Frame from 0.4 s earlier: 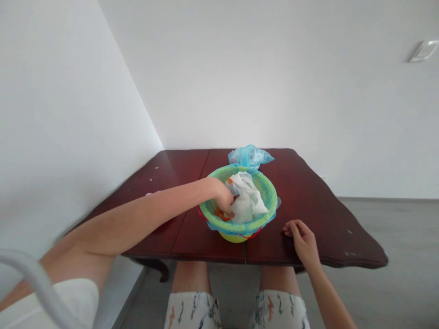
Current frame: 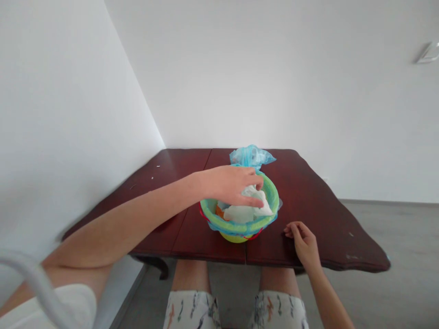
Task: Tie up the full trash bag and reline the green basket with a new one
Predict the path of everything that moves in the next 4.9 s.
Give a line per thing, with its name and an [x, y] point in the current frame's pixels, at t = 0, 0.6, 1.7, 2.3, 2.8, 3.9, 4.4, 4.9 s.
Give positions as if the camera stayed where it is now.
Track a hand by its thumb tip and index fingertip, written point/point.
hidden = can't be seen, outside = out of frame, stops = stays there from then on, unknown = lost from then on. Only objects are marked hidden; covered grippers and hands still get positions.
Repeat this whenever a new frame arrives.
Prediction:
white and orange plastic wrapper: [244, 207] [235, 208] [226, 206] stops
blue drawstring trash bag: [241, 209] [241, 209] [228, 209] [227, 211] [233, 205] [226, 210] stops
left hand: [261, 203]/[259, 193] [247, 205]/[245, 204] [198, 206]/[197, 208] [187, 200]/[188, 201] [190, 184]/[198, 179] [204, 215]/[202, 211] [202, 220]/[198, 219] [210, 232]/[203, 222]
right hand: [290, 222]/[287, 229] [291, 222]/[288, 229] [257, 225]/[263, 238] [271, 227]/[273, 231] [287, 202]/[286, 197] [269, 220]/[275, 215] [272, 225]/[267, 220] [273, 218]/[271, 221]

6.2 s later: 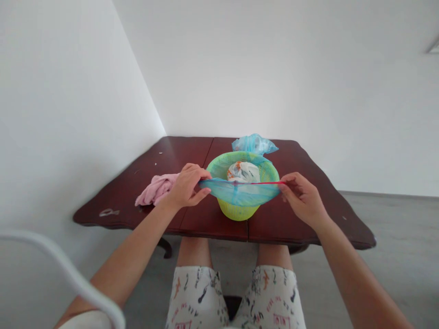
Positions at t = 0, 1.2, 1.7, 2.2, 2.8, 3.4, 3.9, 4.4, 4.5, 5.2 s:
blue drawstring trash bag: [242, 185] [246, 175] [247, 176] [248, 171] [246, 173] [244, 169] [234, 172] stops
left hand: [210, 187]/[210, 181] [210, 154]/[206, 152] [216, 148]/[215, 148] [218, 145]/[214, 145] [194, 165]/[179, 164] [162, 117]/[194, 140] [184, 154]/[190, 150] [178, 155]/[188, 159] [177, 153]/[185, 159] [228, 112]/[229, 120]
right hand: [278, 184]/[280, 187] [284, 182]/[285, 176] [274, 170]/[280, 167] [273, 161]/[282, 160] [316, 168]/[315, 169] [330, 148]/[325, 150] [287, 164]/[279, 152] [279, 164]/[282, 150] [271, 170]/[276, 150] [270, 117]/[261, 136]

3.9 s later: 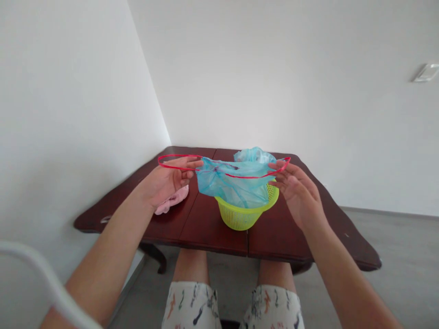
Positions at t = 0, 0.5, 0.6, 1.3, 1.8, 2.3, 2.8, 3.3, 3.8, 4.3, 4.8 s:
blue drawstring trash bag: [237, 183] [237, 185] [236, 185] [237, 186] [237, 197] [237, 193] [239, 193] [237, 195] [233, 196] [236, 193] [243, 191]
left hand: [191, 165]/[196, 161] [186, 165]/[194, 169] [185, 164]/[192, 169] [234, 130]/[234, 136] [268, 192]/[254, 179] [249, 154]/[248, 183] [241, 150]/[241, 161] [246, 163]/[241, 180] [234, 151]/[236, 161] [233, 172]/[236, 171] [230, 163]/[242, 156]
right hand: [285, 177]/[278, 166] [278, 177]/[281, 164] [271, 182]/[276, 164] [270, 137]/[262, 151] [243, 150]/[247, 149] [245, 160]/[252, 167] [243, 161]/[252, 168] [241, 171]/[248, 174] [236, 181]/[241, 186] [236, 178]/[237, 163] [263, 178]/[265, 187]

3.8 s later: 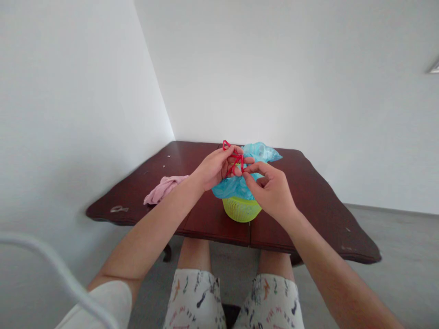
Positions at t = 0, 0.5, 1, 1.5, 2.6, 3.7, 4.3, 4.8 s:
blue drawstring trash bag: [237, 187] [240, 185] [247, 184] [256, 184] [248, 184] [249, 184] [243, 181] [247, 177]
left hand: [239, 144]/[240, 154] [237, 164]/[240, 164] [234, 155]/[247, 148] [256, 156]/[277, 151] [224, 156]/[231, 164] [246, 187]/[249, 162] [242, 179]/[242, 182] [233, 209]/[227, 182]
right hand: [239, 173]/[245, 178] [240, 170]/[241, 156] [267, 171]/[268, 180] [264, 150]/[262, 157] [272, 171]/[269, 177] unknown

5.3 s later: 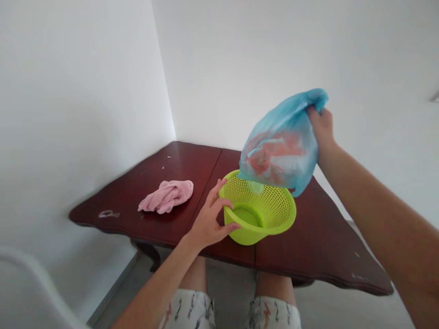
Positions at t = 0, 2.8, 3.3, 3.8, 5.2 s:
pink cloth: [166, 196] [181, 191] [184, 157] [292, 186] hidden
left hand: [241, 227]/[233, 209] [181, 199]/[169, 185] [177, 155]/[164, 147] [255, 178]/[253, 169] [243, 254]/[223, 220]

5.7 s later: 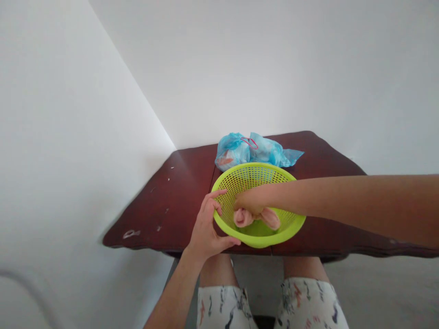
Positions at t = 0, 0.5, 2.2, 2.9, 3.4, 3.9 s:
blue drawstring trash bag: [271, 151] [271, 151] [271, 151] [270, 150] [295, 166] [325, 198]
pink cloth: hidden [263, 222] [148, 185] [174, 200] [171, 197] [170, 202]
left hand: [242, 248]/[221, 217] [241, 243]/[221, 216] [169, 195]/[153, 188] [176, 207]/[164, 195] [175, 205]/[164, 197] unknown

